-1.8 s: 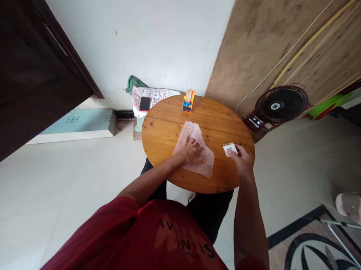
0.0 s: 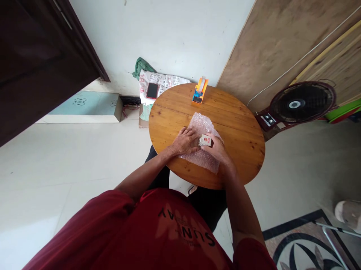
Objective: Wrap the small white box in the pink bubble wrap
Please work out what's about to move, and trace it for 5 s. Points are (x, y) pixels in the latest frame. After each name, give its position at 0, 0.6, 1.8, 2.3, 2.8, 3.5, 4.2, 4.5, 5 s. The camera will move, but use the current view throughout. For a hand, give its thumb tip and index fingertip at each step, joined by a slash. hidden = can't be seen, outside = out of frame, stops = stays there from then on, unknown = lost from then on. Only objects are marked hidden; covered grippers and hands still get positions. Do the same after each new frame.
pink bubble wrap sheet: (201, 143) (201, 143) (205, 143) (209, 138) stops
left hand: (198, 149)/(199, 136) (193, 149)/(199, 135) (188, 166)/(195, 156) (204, 148)/(201, 149) (205, 139)/(202, 140) (207, 139)/(204, 141) (207, 139)/(203, 141) (206, 139)/(203, 141) (206, 139)/(202, 137)
right hand: (203, 147)/(204, 135) (203, 147)/(206, 139) (216, 136)/(215, 130) (218, 130)/(216, 130) (218, 144)/(213, 134) (216, 142)/(216, 145) (213, 142)/(216, 139) (212, 141)/(211, 142) (207, 142)/(206, 142)

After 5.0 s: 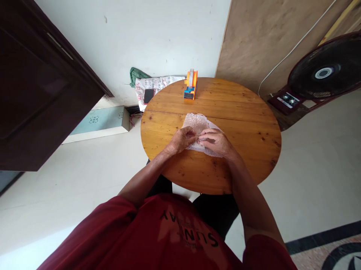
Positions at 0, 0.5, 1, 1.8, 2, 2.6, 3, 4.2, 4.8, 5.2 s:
pink bubble wrap sheet: (200, 135) (198, 135) (198, 135) (200, 136) (201, 136) (203, 136) (203, 137) (207, 136) stops
left hand: (198, 138)/(194, 136) (191, 139)/(184, 142) (189, 139)/(185, 139) (187, 140)/(187, 129) (190, 139)/(187, 123) (192, 137)/(191, 137) (191, 136)/(188, 138) (197, 143)/(197, 148) (200, 145)/(200, 146) (200, 145)/(200, 147)
right hand: (199, 141)/(198, 141) (199, 142)/(198, 141) (199, 142)/(198, 141) (199, 141)/(198, 141) (199, 142)/(198, 141) (199, 142)/(198, 141) (200, 142)/(198, 142) (205, 140)/(203, 136) (213, 145)/(213, 141) (215, 144)/(219, 148)

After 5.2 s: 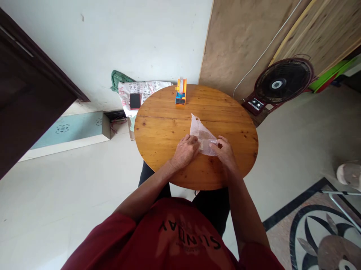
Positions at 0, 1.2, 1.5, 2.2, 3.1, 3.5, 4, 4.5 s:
pink bubble wrap sheet: (203, 138) (200, 134) stops
left hand: (198, 147)/(198, 148) (198, 147)/(199, 147) (196, 146)/(200, 143) (195, 146)/(196, 136) (198, 146)/(199, 139) (200, 148)/(204, 135) (200, 148)/(203, 132) (200, 149)/(201, 132)
right hand: (210, 144)/(214, 147) (201, 138)/(203, 135) (200, 138)/(201, 129) (203, 146)/(202, 128) (206, 130)/(215, 117) (210, 119)/(211, 123) (206, 124)/(207, 123) (203, 123)/(202, 117)

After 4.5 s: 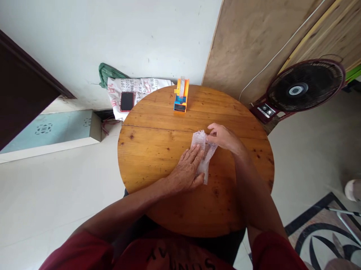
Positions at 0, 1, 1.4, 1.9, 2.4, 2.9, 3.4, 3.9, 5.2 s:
right hand: (207, 138)/(206, 129) (206, 129)/(206, 133) (213, 127)/(211, 127) (218, 137)/(212, 131) (212, 135)/(208, 134) (214, 136)/(213, 136) (210, 137)/(209, 137) (206, 140)/(208, 141) (210, 135)/(216, 141)

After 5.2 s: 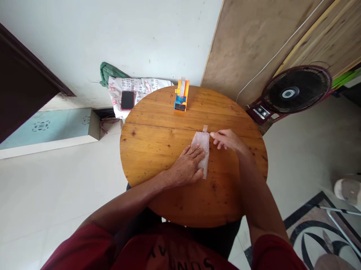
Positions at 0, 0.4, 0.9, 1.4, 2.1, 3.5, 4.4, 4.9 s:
right hand: (209, 134)/(215, 139) (202, 136)/(207, 142) (204, 140)/(205, 140) (201, 139)/(203, 140) (202, 137)/(202, 140) (202, 136)/(203, 139) (203, 135)/(204, 139) (202, 141)/(205, 140)

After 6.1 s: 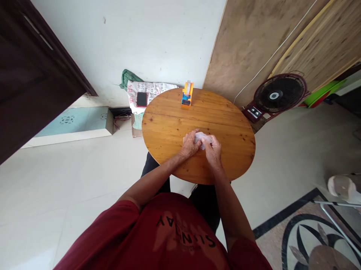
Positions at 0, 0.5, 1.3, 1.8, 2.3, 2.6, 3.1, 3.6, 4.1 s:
pink bubble wrap sheet: (202, 140) (202, 143) (199, 146) (202, 141) (203, 132) (203, 131) (203, 133) stops
left hand: (200, 141)/(200, 131) (198, 142)/(202, 135) (192, 150)/(201, 138) (199, 143)/(202, 137) (202, 126)/(199, 126) (201, 134)/(201, 128) (205, 134)/(201, 125) (206, 134)/(207, 128) (207, 134)/(207, 130)
right hand: (203, 139)/(203, 139) (202, 143)/(201, 141) (204, 151)/(198, 147) (203, 145)/(203, 137) (204, 135)/(210, 123) (204, 135)/(209, 124) (205, 133)/(210, 124) stops

